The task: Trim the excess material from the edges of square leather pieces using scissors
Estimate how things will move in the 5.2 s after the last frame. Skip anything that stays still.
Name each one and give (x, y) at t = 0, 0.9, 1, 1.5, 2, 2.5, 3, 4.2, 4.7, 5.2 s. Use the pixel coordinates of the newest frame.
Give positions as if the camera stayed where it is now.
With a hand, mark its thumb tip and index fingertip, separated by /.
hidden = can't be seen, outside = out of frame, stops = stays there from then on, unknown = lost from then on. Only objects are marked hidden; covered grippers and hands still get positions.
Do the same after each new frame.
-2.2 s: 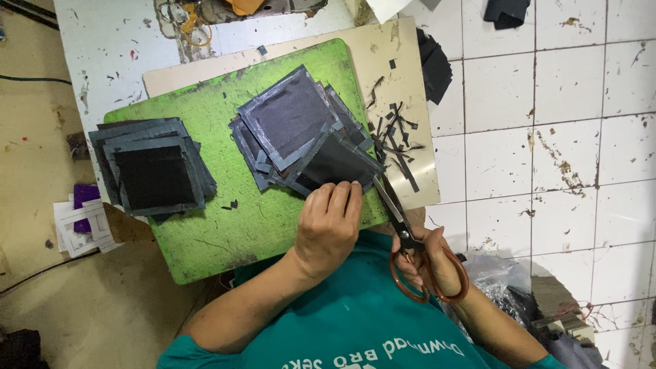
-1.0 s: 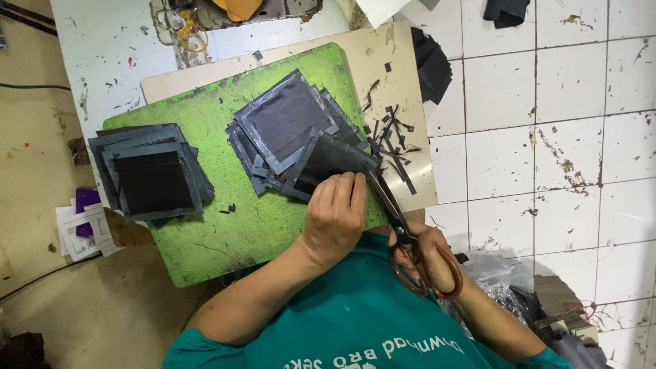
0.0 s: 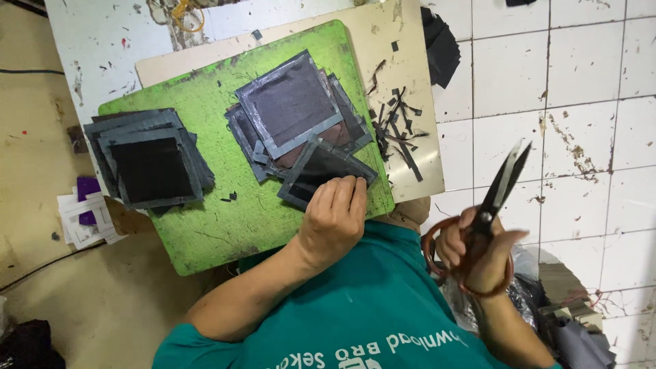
large scissors with red-brown handles: (481, 225) (407, 245) (408, 246) (410, 244) (411, 243) (411, 252) (448, 235) (399, 157) (415, 167) (333, 255)
black square leather piece with grey border: (326, 180) (327, 180) (327, 179) (328, 179) (328, 183) (335, 190) (321, 166) (330, 188) (311, 145) (303, 137)
left hand: (360, 185)/(362, 180) (363, 179)/(361, 174) (360, 182)/(365, 171) (363, 180)/(364, 174) (354, 195)/(349, 177) (319, 196)/(292, 186) (288, 199)/(290, 188) (282, 193)/(286, 178) (268, 170)/(271, 155) (261, 170)/(265, 155)
right hand: (522, 231)/(459, 222) (430, 230)/(390, 250) (433, 236)/(393, 259) (435, 234)/(395, 256) (430, 235)/(395, 255) (424, 250)/(390, 259) (413, 258)/(417, 232) (362, 175)/(377, 150) (351, 190)/(365, 172) (357, 252)/(324, 265)

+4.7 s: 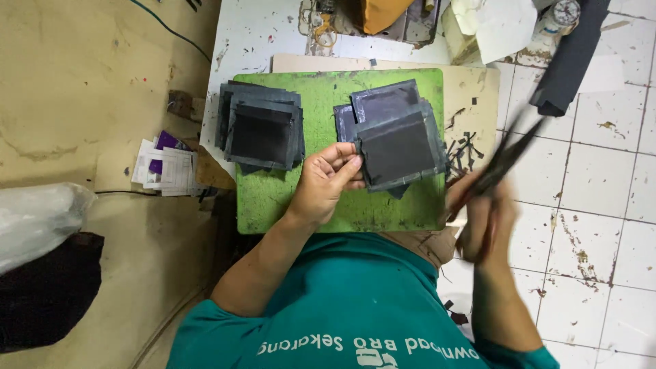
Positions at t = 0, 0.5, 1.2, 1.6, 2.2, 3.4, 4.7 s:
large scissors with red-brown handles: (490, 182) (397, 242) (395, 232) (393, 235) (395, 236) (396, 230) (483, 174)
black square leather piece with grey border: (400, 150) (403, 138) (407, 141) (406, 145) (408, 148) (414, 165) (410, 182)
left hand: (359, 159)/(362, 150) (360, 155)/(366, 145) (363, 158)/(366, 148) (363, 160)/(367, 150) (367, 167)/(373, 156) (374, 180)/(380, 168) (382, 179)/(383, 171)
right hand: (431, 189)/(439, 181) (426, 239)/(381, 253) (411, 243)/(379, 242) (403, 245)/(376, 243) (408, 248)/(377, 244) (409, 238)/(378, 238) (441, 179)/(461, 173)

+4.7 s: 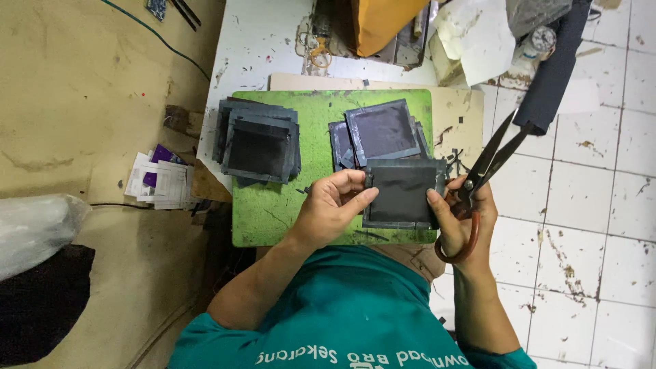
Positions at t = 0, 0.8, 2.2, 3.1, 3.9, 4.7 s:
large scissors with red-brown handles: (473, 187) (408, 191) (394, 253) (435, 284) (412, 262) (409, 254)
black square leather piece with grey border: (404, 194) (386, 207) (389, 201) (425, 213) (416, 193) (426, 207)
left hand: (376, 190)/(377, 183) (374, 191)/(378, 188) (363, 184)/(367, 185) (390, 209)/(392, 200) (386, 197)/(391, 189) (388, 200)/(391, 202)
right hand: (433, 191)/(452, 185) (385, 189)/(401, 174) (416, 251)/(377, 266) (461, 288)/(415, 289) (438, 263)/(396, 271) (429, 257)/(393, 264)

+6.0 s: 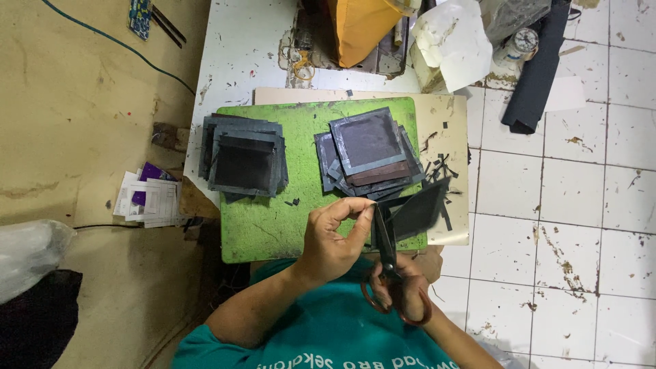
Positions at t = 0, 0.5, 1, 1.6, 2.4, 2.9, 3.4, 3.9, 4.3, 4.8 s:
large scissors with red-brown handles: (390, 266) (396, 271) (399, 273) (401, 278) (417, 280) (440, 279) (427, 225) (410, 238) (428, 221) (430, 210)
black square leather piece with grey border: (412, 213) (406, 213) (405, 215) (396, 218) (395, 223) (392, 214) (381, 240) stops
left hand: (369, 210)/(374, 210) (370, 215)/(375, 209) (368, 215)/(376, 208) (364, 214)/(374, 209) (365, 210)/(380, 209) (368, 209)/(374, 204) (369, 226)/(375, 224) (375, 225)/(379, 225) (374, 217)/(387, 222) (380, 233)/(381, 230)
right hand: (418, 277)/(374, 274) (430, 274)/(382, 284) (431, 276)/(384, 285) (423, 284)/(381, 290) (434, 282)/(401, 294) (444, 306)/(429, 299) (392, 243)/(407, 232) (392, 236)/(394, 219) (383, 222)/(399, 214) (392, 222)/(407, 208)

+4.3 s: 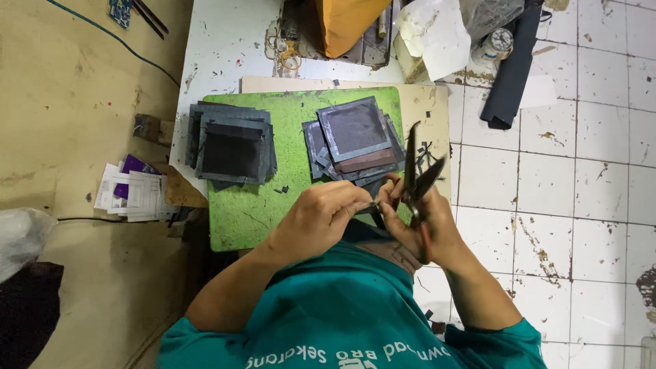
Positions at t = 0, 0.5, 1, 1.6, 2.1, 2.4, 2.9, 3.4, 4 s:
large scissors with red-brown handles: (414, 200) (415, 190) (413, 204) (397, 227) (394, 252) (394, 255) (393, 255) (423, 217) (393, 256)
black square leather piece with grey border: (367, 222) (366, 223) (361, 226) (355, 238) stops
left hand: (363, 197)/(376, 202) (369, 212)/(370, 209) (367, 210)/(373, 210) (354, 210)/(358, 208) (356, 214)/(356, 208) (357, 218)/(359, 213) (357, 217)/(358, 214) (357, 211)/(362, 212) (357, 217)/(360, 216)
right hand: (371, 203)/(386, 194) (380, 203)/(394, 188) (373, 210)/(391, 196) (378, 221)/(391, 210) (377, 251)/(372, 238) (377, 251)/(373, 249) (378, 251)/(380, 258) (395, 222)/(398, 212) (375, 256)/(371, 243)

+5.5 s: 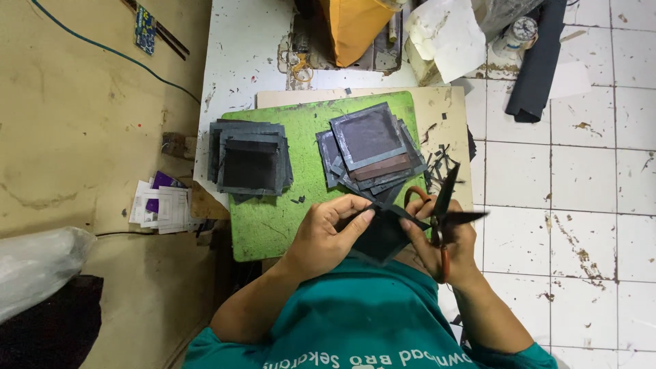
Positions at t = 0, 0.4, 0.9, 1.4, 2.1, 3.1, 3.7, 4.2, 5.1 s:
large scissors with red-brown handles: (439, 222) (439, 207) (440, 202) (433, 209) (432, 196) (426, 197) (407, 194) (396, 186) (459, 181)
black square leather piece with grey border: (383, 232) (386, 233) (393, 231) (387, 227) (379, 220) (378, 226) (355, 220) (242, 169) (242, 169)
left hand: (369, 213)/(378, 215) (371, 212)/(383, 215) (367, 215)/(379, 212) (371, 206)/(373, 203) (338, 183)/(349, 189) (348, 200)/(350, 206) (333, 207)/(333, 207) (214, 153)/(164, 127) (355, 147)/(335, 114)
right hand: (402, 220)/(418, 217) (398, 212)/(414, 203) (402, 207)/(419, 198) (399, 214)/(415, 200) (395, 206)/(413, 191) (392, 206)/(407, 192) (374, 206)/(389, 192) (365, 198)/(376, 184) (433, 184)/(456, 176)

